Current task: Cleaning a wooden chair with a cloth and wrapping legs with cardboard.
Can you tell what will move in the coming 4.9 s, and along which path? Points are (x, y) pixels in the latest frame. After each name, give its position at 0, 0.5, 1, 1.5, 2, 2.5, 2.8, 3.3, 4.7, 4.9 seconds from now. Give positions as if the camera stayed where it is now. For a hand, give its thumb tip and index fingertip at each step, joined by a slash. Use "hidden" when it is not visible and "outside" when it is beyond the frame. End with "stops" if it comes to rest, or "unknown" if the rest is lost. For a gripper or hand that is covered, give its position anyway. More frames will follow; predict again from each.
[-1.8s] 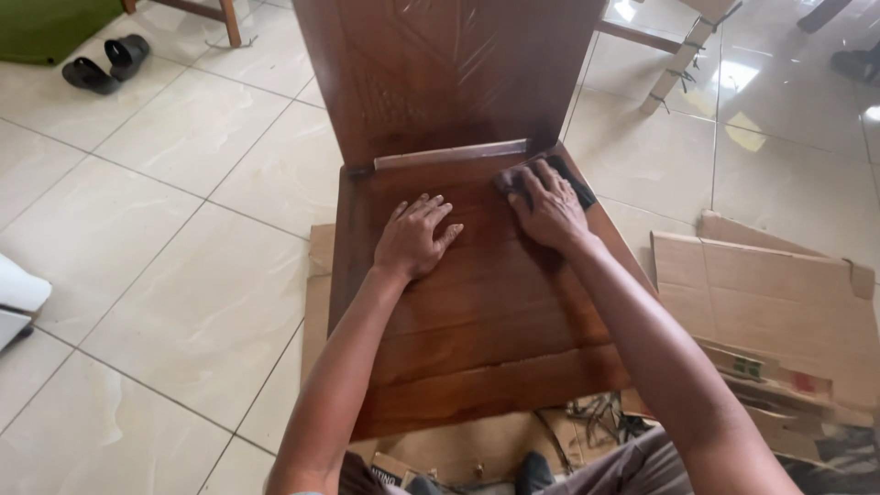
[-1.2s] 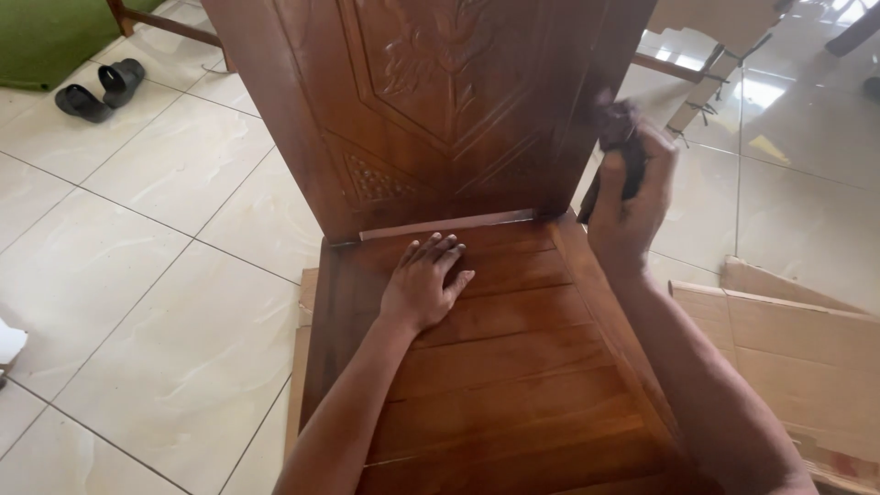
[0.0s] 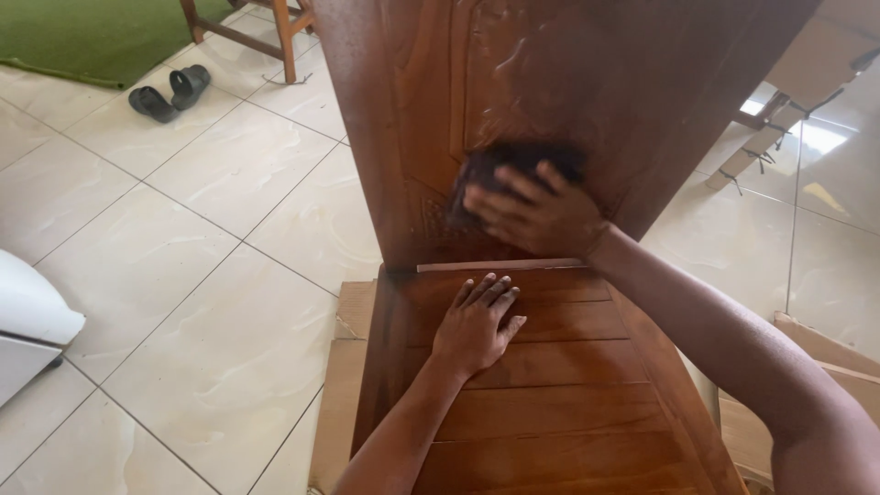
dark purple cloth: (512, 179) (448, 219) (408, 244) (511, 157) (669, 99) (704, 90) (644, 120) (698, 0) outside (380, 24)
left hand: (521, 321)/(516, 290) (520, 321)/(517, 292) (520, 320)/(512, 294) (511, 309)/(500, 274) (509, 315)/(498, 285) (507, 308)/(499, 279) (506, 305)/(498, 266) (508, 310)/(497, 266) (511, 310)/(500, 268) (511, 314)/(505, 277)
right hand: (491, 229)/(470, 207) (447, 257)/(419, 244) (419, 274)/(389, 267) (475, 215)/(464, 174) (591, 149)/(636, 95) (614, 137)/(668, 83) (577, 169)/(608, 119) (606, 70)/outside outside (337, 133)/(325, 45)

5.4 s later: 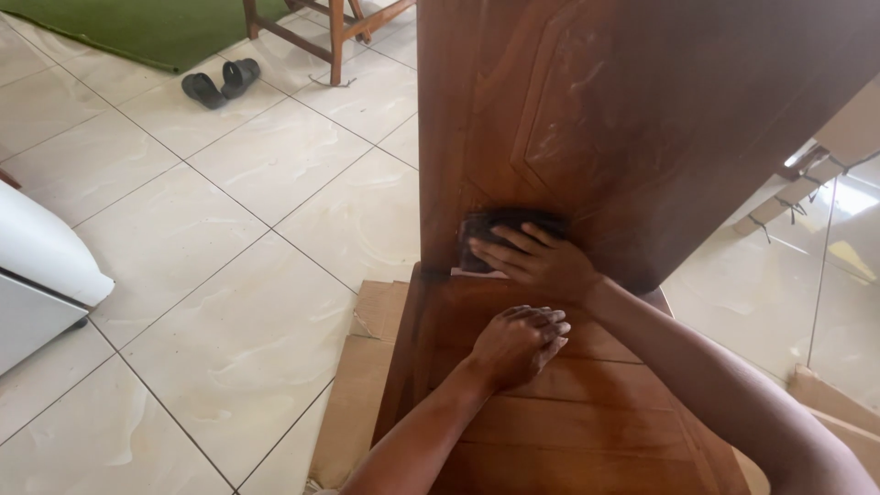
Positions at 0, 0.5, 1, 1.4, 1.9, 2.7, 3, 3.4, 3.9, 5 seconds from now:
dark purple cloth: (509, 237) (582, 285) (484, 282) (587, 285) (723, 399) outside outside outside hidden outside
left hand: (561, 339)/(564, 326) (615, 395)/(614, 386) (631, 464)/(617, 422) (636, 466)/(649, 412) (646, 458)/(651, 420) outside outside outside outside outside
right hand: (499, 265)/(477, 251) (585, 310)/(574, 290) (454, 325)/(462, 275) (560, 326)/(570, 280) (687, 458)/(700, 395) outside outside outside outside outside

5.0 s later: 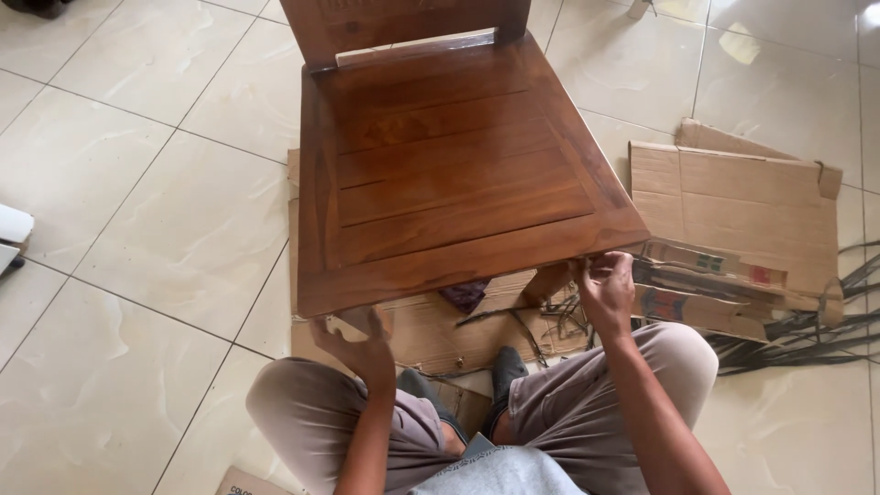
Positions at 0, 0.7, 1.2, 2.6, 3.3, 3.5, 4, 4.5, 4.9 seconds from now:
brown wooden chair: (443, 138) (439, 130) (425, 76) (419, 40) (424, 40) (431, 43) (448, 44) (465, 55) (465, 55)
flat cardboard mat: (424, 319) (424, 319) (424, 319) (421, 190) (419, 190) (425, 199) (437, 209) stops
left hand: (370, 308)/(315, 309) (360, 280)/(324, 287) (337, 222)/(304, 214) (409, 138)/(356, 140) (387, 125)/(351, 118) (382, 140)/(355, 128) (425, 202)/(412, 176) (527, 277)/(523, 262) (559, 270)/(563, 252)
right hand: (580, 262)/(599, 259) (554, 258)/(583, 256) (521, 208)/(544, 202) (515, 156)/(513, 151) (487, 163)/(486, 156) (490, 179)/(489, 172) (502, 201)/(503, 179) (511, 263)/(509, 252) (597, 262)/(594, 247)

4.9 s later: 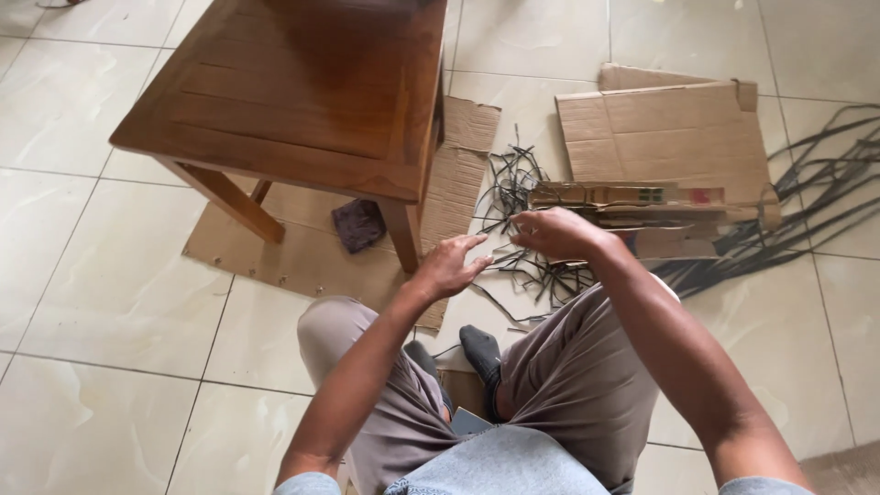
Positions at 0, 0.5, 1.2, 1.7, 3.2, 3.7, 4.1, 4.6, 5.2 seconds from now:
brown wooden chair: (305, 66) (305, 66) (305, 66) (305, 66) (305, 66) (305, 66) (305, 66) (305, 66) (277, 93)
curled cardboard strip: (660, 243) (660, 243) (636, 244) (615, 226) (520, 204) (498, 193) (462, 171) (429, 179) (412, 204)
left hand: (481, 261)/(484, 240) (503, 279)/(506, 261) (497, 298)/(499, 278) (496, 285)/(497, 264) (516, 242)/(511, 200) (495, 226)/(493, 218) (439, 219)/(433, 207) (343, 197)/(324, 208) (314, 173)/(313, 185)
right hand: (518, 244)/(514, 226) (587, 236)/(587, 233) (581, 287)/(582, 279) (577, 238)/(575, 241) (526, 207)/(532, 195) (513, 220)/(514, 161) (489, 185)/(488, 175) (438, 158)/(441, 145) (399, 138)/(413, 145)

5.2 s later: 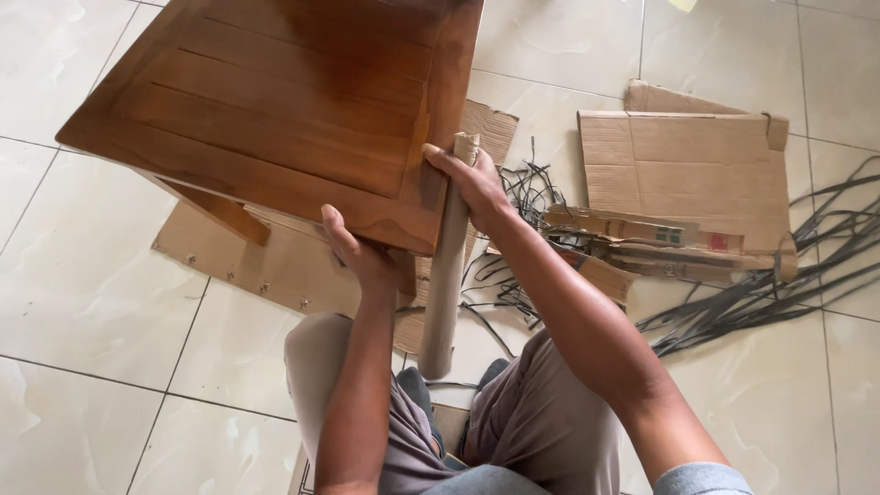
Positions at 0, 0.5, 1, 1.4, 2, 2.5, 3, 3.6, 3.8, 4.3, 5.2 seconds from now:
brown wooden chair: (294, 89) (303, 93) (362, 73) (425, 69) (429, 57) stops
curled cardboard strip: (448, 258) (468, 254) (506, 251) (520, 257) (527, 245) (498, 248) (484, 249) (470, 237) (467, 231) (467, 226) (469, 222)
flat cardboard mat: (316, 261) (316, 261) (353, 241) (383, 216) stops
left hand: (329, 187)/(324, 191) (340, 211)/(355, 202) (398, 190)/(385, 185) (414, 165)/(396, 160) (422, 205)/(434, 212) (486, 263)/(486, 237) (474, 254)/(465, 250) (469, 236)/(455, 225) (474, 239)/(454, 202) (485, 229)/(453, 197) (493, 233)/(462, 201)
right hand: (426, 150)/(439, 156) (439, 158)/(452, 157) (498, 154)/(508, 152) (525, 152)/(536, 153) (514, 216)/(527, 212) (519, 271)/(514, 253) (500, 250)/(510, 230) (495, 233)/(503, 212) (492, 231)/(502, 212) (505, 250)/(508, 252) (561, 192)/(557, 166)

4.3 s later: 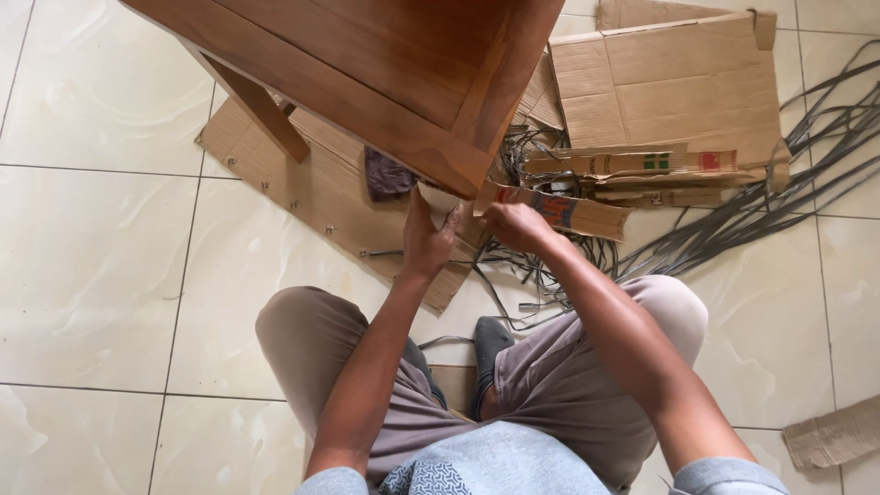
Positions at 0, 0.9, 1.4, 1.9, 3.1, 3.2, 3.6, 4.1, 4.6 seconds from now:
black tie strip: hidden (519, 157) (479, 209) (460, 214) (446, 215) (449, 213) stops
left hand: (462, 205)/(424, 176) (469, 209)/(434, 178) (461, 212)/(439, 175) (464, 220)/(426, 170) (442, 215)/(443, 219) (446, 211)/(447, 214) (450, 210)/(452, 217) (454, 215)/(452, 224) (444, 214)/(446, 224)
right hand: (485, 224)/(490, 225) (534, 157)/(528, 130) (487, 213)/(473, 172) (474, 221)/(461, 182) (470, 219)/(462, 182) (471, 222)/(463, 185) (464, 219)/(477, 195) (458, 216)/(466, 207) (460, 236)/(463, 234)

